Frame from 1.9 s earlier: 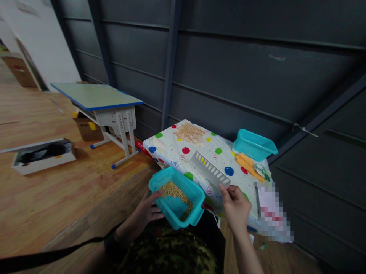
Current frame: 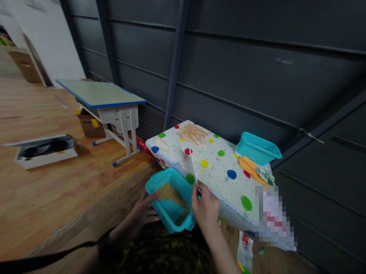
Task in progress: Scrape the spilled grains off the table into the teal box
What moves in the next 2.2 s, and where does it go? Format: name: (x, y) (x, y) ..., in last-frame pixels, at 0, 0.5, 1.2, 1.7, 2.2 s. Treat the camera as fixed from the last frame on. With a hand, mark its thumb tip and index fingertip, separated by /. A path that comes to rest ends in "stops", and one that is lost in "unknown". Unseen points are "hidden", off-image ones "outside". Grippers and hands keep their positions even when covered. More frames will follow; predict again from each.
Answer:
white slotted plastic scraper: (190, 165) (181, 149) (193, 147) (190, 135) (186, 140)
right hand: (198, 185)/(196, 186) (183, 164)/(182, 169) (203, 151)/(211, 153) (197, 139)/(205, 141) (193, 147)/(197, 152)

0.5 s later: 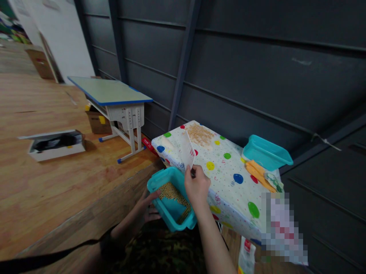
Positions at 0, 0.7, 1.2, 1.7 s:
white slotted plastic scraper: (188, 150) (200, 149) (197, 136) (193, 141)
right hand: (190, 166)/(188, 171) (210, 154)/(218, 156) (204, 140)/(212, 142) (200, 149)/(204, 154)

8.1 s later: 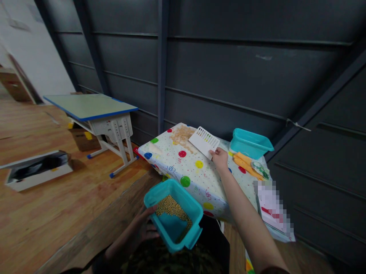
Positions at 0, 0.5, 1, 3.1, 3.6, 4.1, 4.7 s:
teal plastic box with yellow beans: (173, 214) (173, 214) (174, 214) (174, 214) (175, 213) (173, 203) (174, 199)
white slotted plastic scraper: (204, 142) (195, 143) (192, 145) (186, 149) (188, 151) (193, 154) (191, 156)
left hand: (158, 204)/(157, 203) (158, 204)/(156, 202) (157, 204)/(158, 203) (157, 205)/(159, 204) (159, 203)/(158, 203) (160, 196)/(155, 193) (161, 193)/(154, 190)
right hand: (208, 150)/(209, 150) (204, 152)/(207, 155) (201, 153)/(204, 156) (194, 154)/(200, 158) (198, 157)/(203, 161) (203, 164)/(205, 168) (199, 169)/(198, 174)

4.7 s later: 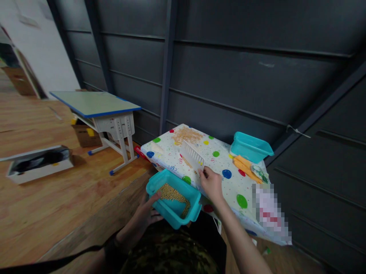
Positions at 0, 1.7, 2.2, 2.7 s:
teal plastic box with yellow beans: (173, 198) (167, 193) (164, 192) (162, 190)
white slotted plastic scraper: (192, 157) (189, 175) (190, 171) (181, 175)
left hand: (161, 191)/(155, 188) (157, 185)/(151, 183) (154, 184)/(149, 181) (152, 185)/(148, 181)
right hand: (200, 169)/(199, 175) (197, 195)/(192, 195) (198, 189)/(193, 190) (192, 193)/(186, 193)

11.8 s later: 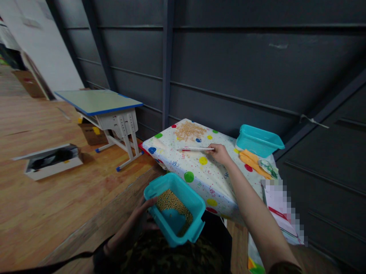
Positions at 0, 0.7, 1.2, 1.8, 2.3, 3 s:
teal plastic box with yellow beans: (174, 208) (175, 201) (175, 199) (175, 198) (181, 202) (185, 201)
white slotted plastic scraper: (198, 150) (197, 147) (191, 154) (190, 155) (197, 161) (202, 170)
left hand: (159, 196)/(156, 189) (159, 193)/(156, 187) (160, 191)/(155, 184) (160, 190)/(155, 184) (166, 192)/(161, 186) (170, 192)/(167, 188)
right hand: (206, 152)/(208, 153) (210, 155)/(210, 158) (206, 162)/(203, 164) (204, 163)/(204, 167) (212, 169)/(209, 173) (217, 181)/(212, 183)

